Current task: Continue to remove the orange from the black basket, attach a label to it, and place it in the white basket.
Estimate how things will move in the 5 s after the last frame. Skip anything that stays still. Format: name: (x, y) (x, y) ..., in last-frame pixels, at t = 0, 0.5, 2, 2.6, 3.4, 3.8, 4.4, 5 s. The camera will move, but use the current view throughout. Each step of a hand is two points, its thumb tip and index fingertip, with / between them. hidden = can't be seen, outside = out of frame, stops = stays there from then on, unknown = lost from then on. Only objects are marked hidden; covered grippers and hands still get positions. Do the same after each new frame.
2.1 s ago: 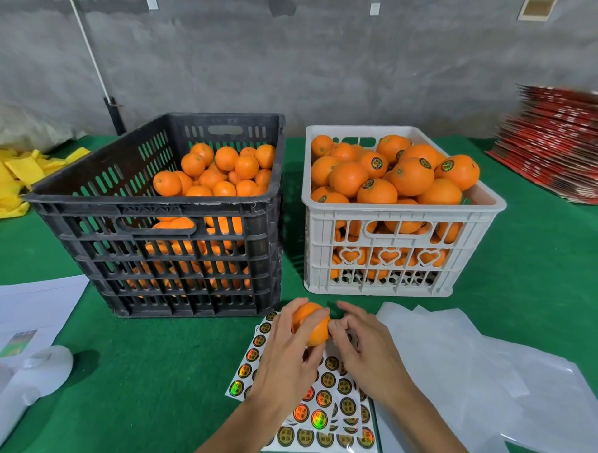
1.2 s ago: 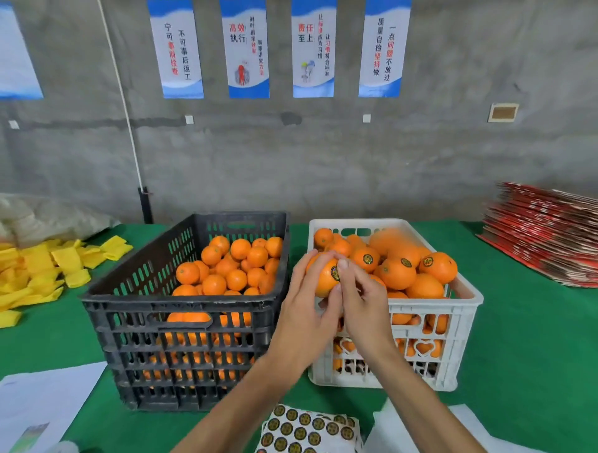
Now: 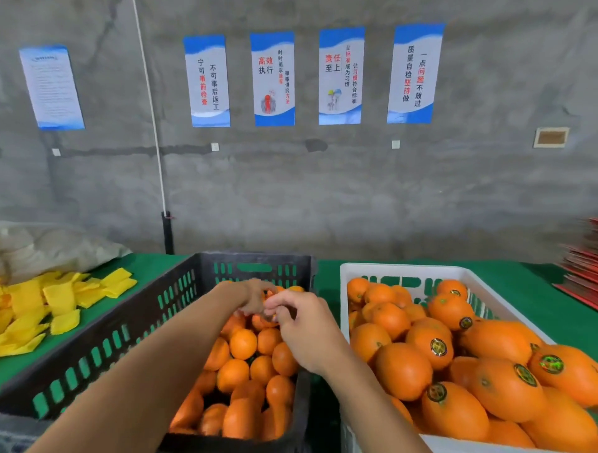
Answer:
orange: hidden (282, 285) outside outside (422, 295) stops
orange: hidden hidden hidden hidden hidden (189, 330) (274, 272) outside
left hand: (261, 313)/(269, 298) (287, 308)/(287, 277) outside outside (254, 323)/(255, 295) (178, 339)/(194, 310) (285, 294)/(281, 248) outside
right hand: (282, 304)/(263, 305) (302, 299)/(304, 276) outside outside (340, 311)/(343, 286) (258, 322)/(246, 316) (287, 300)/(293, 267) outside

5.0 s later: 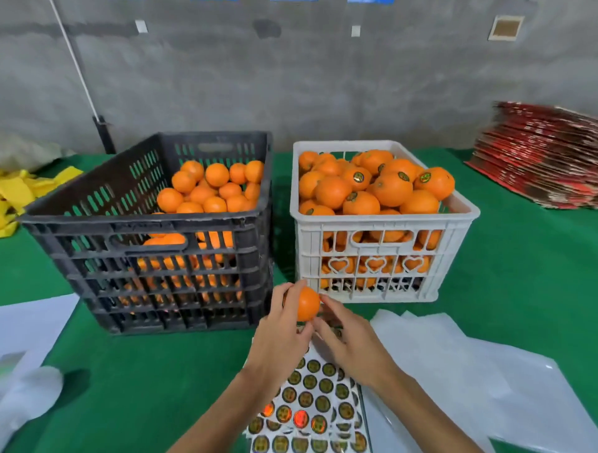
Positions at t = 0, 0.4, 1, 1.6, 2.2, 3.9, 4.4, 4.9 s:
orange: (305, 304) (300, 321) (305, 319) (316, 203) (336, 152) stops
left hand: (312, 315)/(307, 282) (308, 329)/(296, 297) (311, 331)/(301, 298) (310, 221)/(320, 172) (175, 198)/(173, 187) unknown
right hand: (316, 320)/(315, 294) (317, 361)/(326, 336) (334, 305)/(330, 316) (307, 210)/(326, 174) (289, 129)/(293, 111) (247, 175)/(234, 166) unknown

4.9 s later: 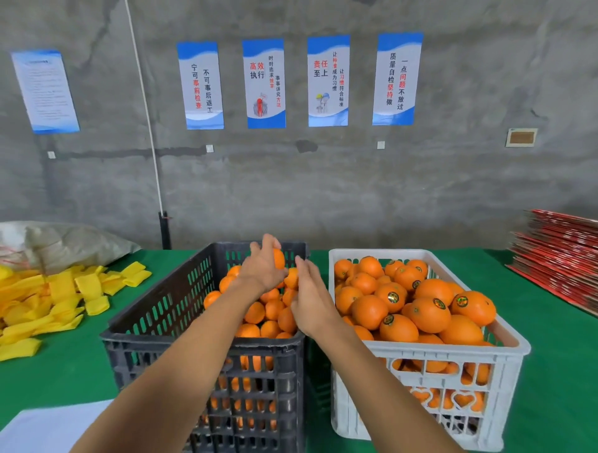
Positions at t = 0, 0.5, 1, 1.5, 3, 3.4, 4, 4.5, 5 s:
orange: (274, 259) (346, 371) outside outside (364, 277) stops
orange: hidden hidden hidden hidden hidden hidden hidden (278, 277) outside
left hand: (285, 271)/(277, 251) (370, 400)/(349, 342) outside/(314, 421) outside/(310, 424) (248, 299)/(244, 279) unknown
right hand: (300, 294)/(300, 253) (338, 407)/(363, 354) outside outside (305, 283)/(310, 265) (282, 308)/(282, 309) (278, 303)/(273, 303) (298, 272)/(294, 259) (355, 434)/(337, 433)

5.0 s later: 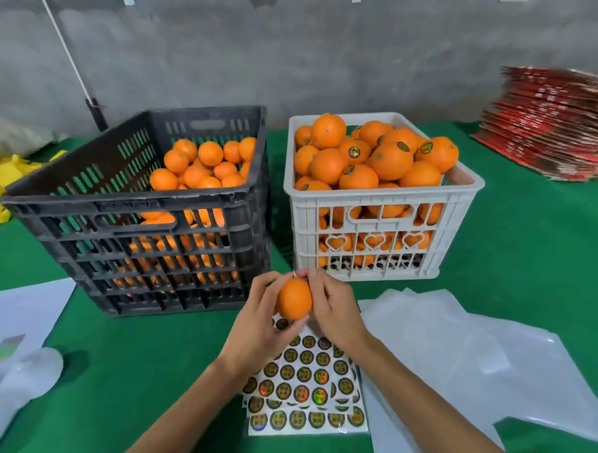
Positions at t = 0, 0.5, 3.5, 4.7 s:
orange: (294, 298) (280, 297) (350, 122) (350, 122)
orange: hidden hidden (196, 177) (261, 304)
left hand: (309, 321)/(295, 276) (286, 302)/(267, 271) (209, 175)/(209, 157) (277, 308)/(256, 281)
right hand: (313, 273)/(297, 275) (290, 345)/(286, 316) (336, 134)/(340, 137) (282, 327)/(272, 313)

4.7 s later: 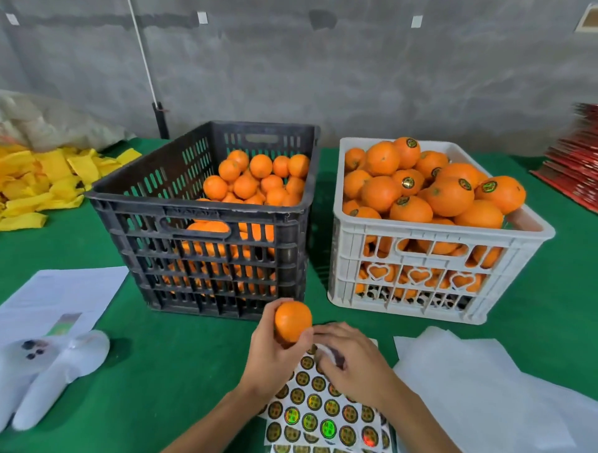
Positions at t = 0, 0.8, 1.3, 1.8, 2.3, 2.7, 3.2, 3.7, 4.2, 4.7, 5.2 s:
orange: (292, 321) (290, 324) (310, 314) (411, 135) (425, 161) stops
orange: hidden hidden hidden hidden hidden hidden (283, 177) (326, 193) (293, 327) (295, 337) (290, 336)
left hand: (313, 331)/(293, 299) (308, 327)/(294, 304) (329, 327)/(311, 287) (388, 152)/(409, 77) (248, 169)/(248, 148) (293, 205)/(289, 193) (285, 179)/(292, 154) (326, 215)/(328, 156) (306, 351)/(291, 308) stops
right hand: (314, 351)/(304, 334) (312, 338)/(308, 341) (336, 301)/(323, 301) (404, 141)/(445, 118) (333, 158)/(340, 154) (311, 137)/(310, 132) (312, 141)/(307, 138) (320, 202)/(342, 163) (315, 346)/(317, 323) (313, 334)/(324, 341) (306, 326)/(303, 330)

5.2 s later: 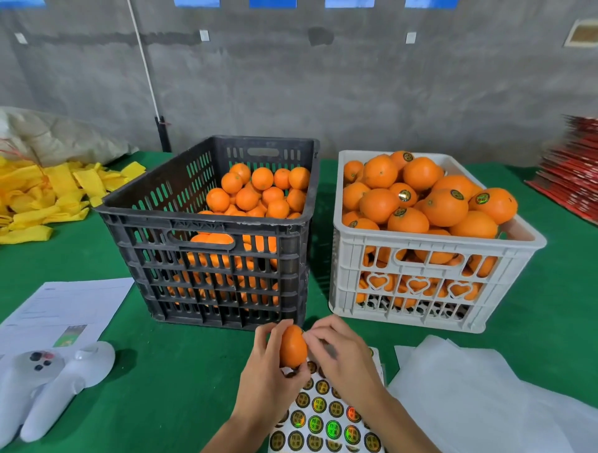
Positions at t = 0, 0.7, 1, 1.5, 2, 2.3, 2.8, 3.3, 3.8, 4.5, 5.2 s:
orange: (292, 346) (431, 149) (436, 157) (442, 169) stops
orange: hidden hidden hidden hidden hidden (251, 171) (325, 272) (265, 335) (276, 336) (281, 339) (387, 167)
left hand: (309, 363)/(292, 322) (401, 165)/(401, 121) (310, 153)/(300, 130) (202, 226)/(190, 219) (216, 223)/(217, 218) (251, 184)/(255, 160) (337, 302)/(326, 245) (281, 341)/(261, 322) (286, 344)/(275, 327) (297, 350)/(278, 324) (385, 197)/(385, 135)
right hand: (308, 334)/(305, 339) (431, 149)/(469, 121) (421, 129)/(437, 106) (253, 160)/(261, 143) (248, 178)/(251, 170) (269, 148)/(276, 137) (332, 248)/(328, 243) (293, 357)/(295, 329) (298, 349)/(297, 346) (302, 325)/(299, 341) (364, 184)/(402, 153)

